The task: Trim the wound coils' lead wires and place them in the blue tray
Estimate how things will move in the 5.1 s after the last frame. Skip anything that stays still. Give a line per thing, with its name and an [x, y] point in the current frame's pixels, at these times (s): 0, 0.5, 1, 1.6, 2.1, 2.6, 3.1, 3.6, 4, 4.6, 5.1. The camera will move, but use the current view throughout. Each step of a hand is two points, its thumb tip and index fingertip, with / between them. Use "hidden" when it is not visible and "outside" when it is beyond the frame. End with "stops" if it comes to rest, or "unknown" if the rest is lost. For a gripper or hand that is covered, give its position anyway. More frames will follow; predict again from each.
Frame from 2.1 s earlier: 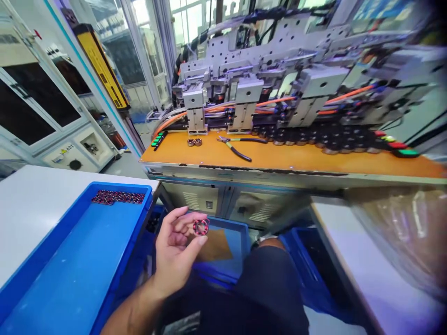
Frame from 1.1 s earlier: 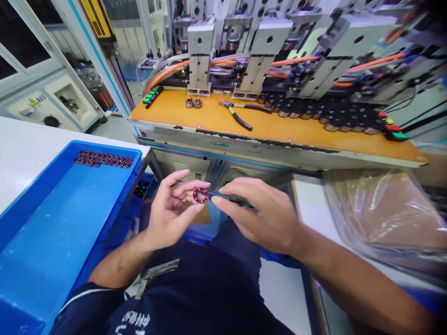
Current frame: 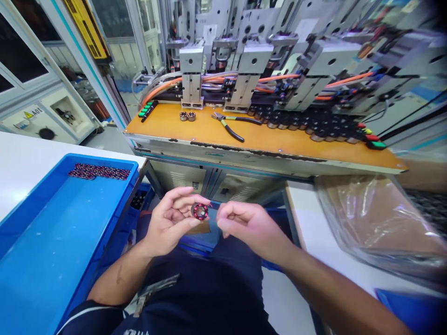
red-wire wound coil: [200, 211] [206, 212] [201, 212] [208, 220] [211, 222] [215, 230] [214, 235] [210, 234] [213, 235] [218, 226] [218, 232]
left hand: [201, 220]/[195, 192] [205, 223]/[205, 203] [200, 222]/[203, 201] [208, 229]/[214, 209] [212, 237]/[216, 214] [214, 245]/[219, 222] [217, 258]/[222, 225] [211, 256]/[218, 228] [215, 254]/[220, 234] [223, 252]/[224, 215] [207, 243]/[209, 221]

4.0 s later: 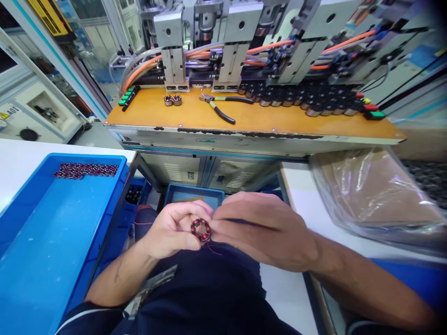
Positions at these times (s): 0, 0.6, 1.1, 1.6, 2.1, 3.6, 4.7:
red-wire wound coil: [200, 230] [207, 219] [205, 226] [196, 218] [194, 208] [209, 207] [215, 200]
left hand: [202, 251]/[209, 227] [213, 246]/[213, 206] [193, 239]/[196, 215] [187, 254]/[185, 221] [192, 231]/[189, 214] [213, 227]/[192, 210] [211, 218]/[205, 193]
right hand: [217, 232]/[214, 237] [220, 219]/[216, 227] [224, 222]/[217, 229] [213, 215]/[210, 218] [211, 211]/[205, 217] [229, 202]/[229, 212] [218, 205]/[219, 205]

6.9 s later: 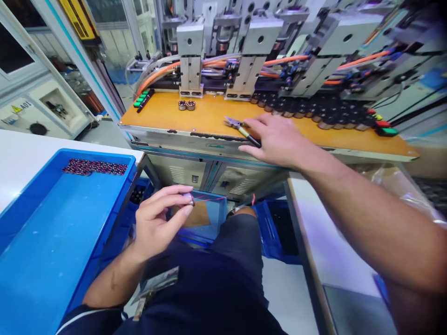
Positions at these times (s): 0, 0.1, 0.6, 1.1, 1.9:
red-wire wound coil: [189, 199] [191, 197] [201, 200] [202, 203] [201, 212]
black and yellow-green cutting pliers: [244, 131] [250, 137] [234, 234] [231, 231] [239, 233]
left hand: [189, 210]/[194, 203] [192, 208]/[196, 200] [201, 211]/[205, 201] [203, 214]/[208, 205] [201, 224]/[199, 216]
right hand: [240, 145]/[241, 127] [252, 154]/[247, 134] [235, 264]/[222, 224] [235, 262]/[223, 218] [242, 261]/[228, 220]

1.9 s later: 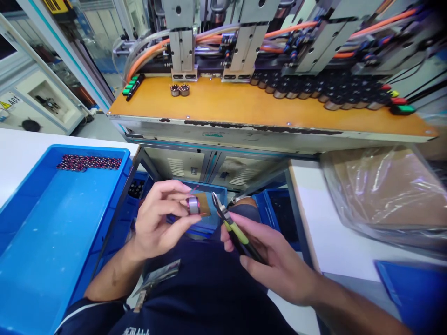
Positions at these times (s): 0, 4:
black and yellow-green cutting pliers: [233, 228] [221, 93]
left hand: [195, 218]/[191, 211] [175, 99]/[159, 72]
right hand: [238, 254]/[223, 213] [355, 257]/[314, 218]

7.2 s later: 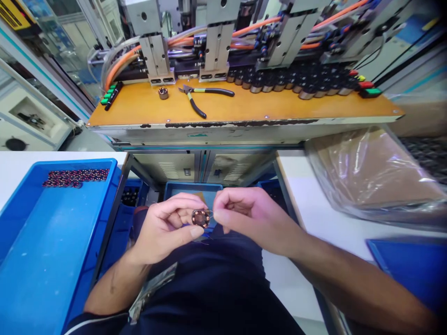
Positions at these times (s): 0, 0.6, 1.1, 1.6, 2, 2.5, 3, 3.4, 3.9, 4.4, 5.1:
copper-wire wound coil: [200, 219] [206, 233] [207, 232] [203, 229] [202, 232] [201, 233] [198, 239] [203, 240] [209, 229] [208, 215] [210, 229]
left hand: [204, 234]/[206, 211] [209, 247]/[215, 226] [208, 247]/[212, 226] [205, 247]/[209, 221] [203, 254]/[207, 220] [205, 257]/[207, 219] [194, 261]/[207, 230] [201, 262]/[213, 231] [216, 252]/[215, 217] [201, 233]/[205, 213] [206, 236]/[209, 228]
right hand: [209, 213]/[220, 221] [201, 208]/[212, 218] [196, 219]/[206, 227] [209, 217]/[211, 232] [211, 220]/[216, 237] [213, 226]/[221, 241] [224, 234]/[215, 224] [218, 243]/[215, 242] [223, 224]/[221, 231] [222, 216]/[219, 223] [221, 232]/[218, 237]

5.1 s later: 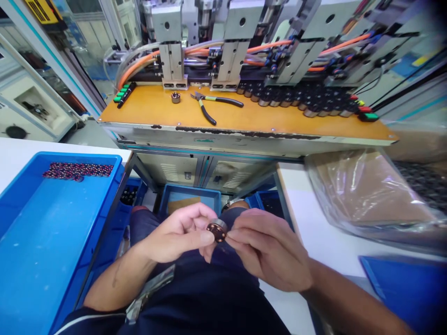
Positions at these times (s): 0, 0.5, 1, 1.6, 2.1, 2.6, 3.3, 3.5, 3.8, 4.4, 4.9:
copper-wire wound coil: [217, 231] [219, 235] [206, 219] [210, 216] [224, 231] [218, 219] [212, 209] [228, 209] [220, 211] [221, 216] [204, 216]
left hand: [216, 236]/[217, 229] [199, 243]/[194, 222] [207, 251]/[202, 223] [209, 231]/[210, 215] [213, 220]/[229, 224] [224, 235]/[206, 222] [212, 223]/[206, 205] [190, 188]/[194, 185] [225, 238]/[222, 202] [221, 230]/[224, 211] [205, 226]/[217, 214]

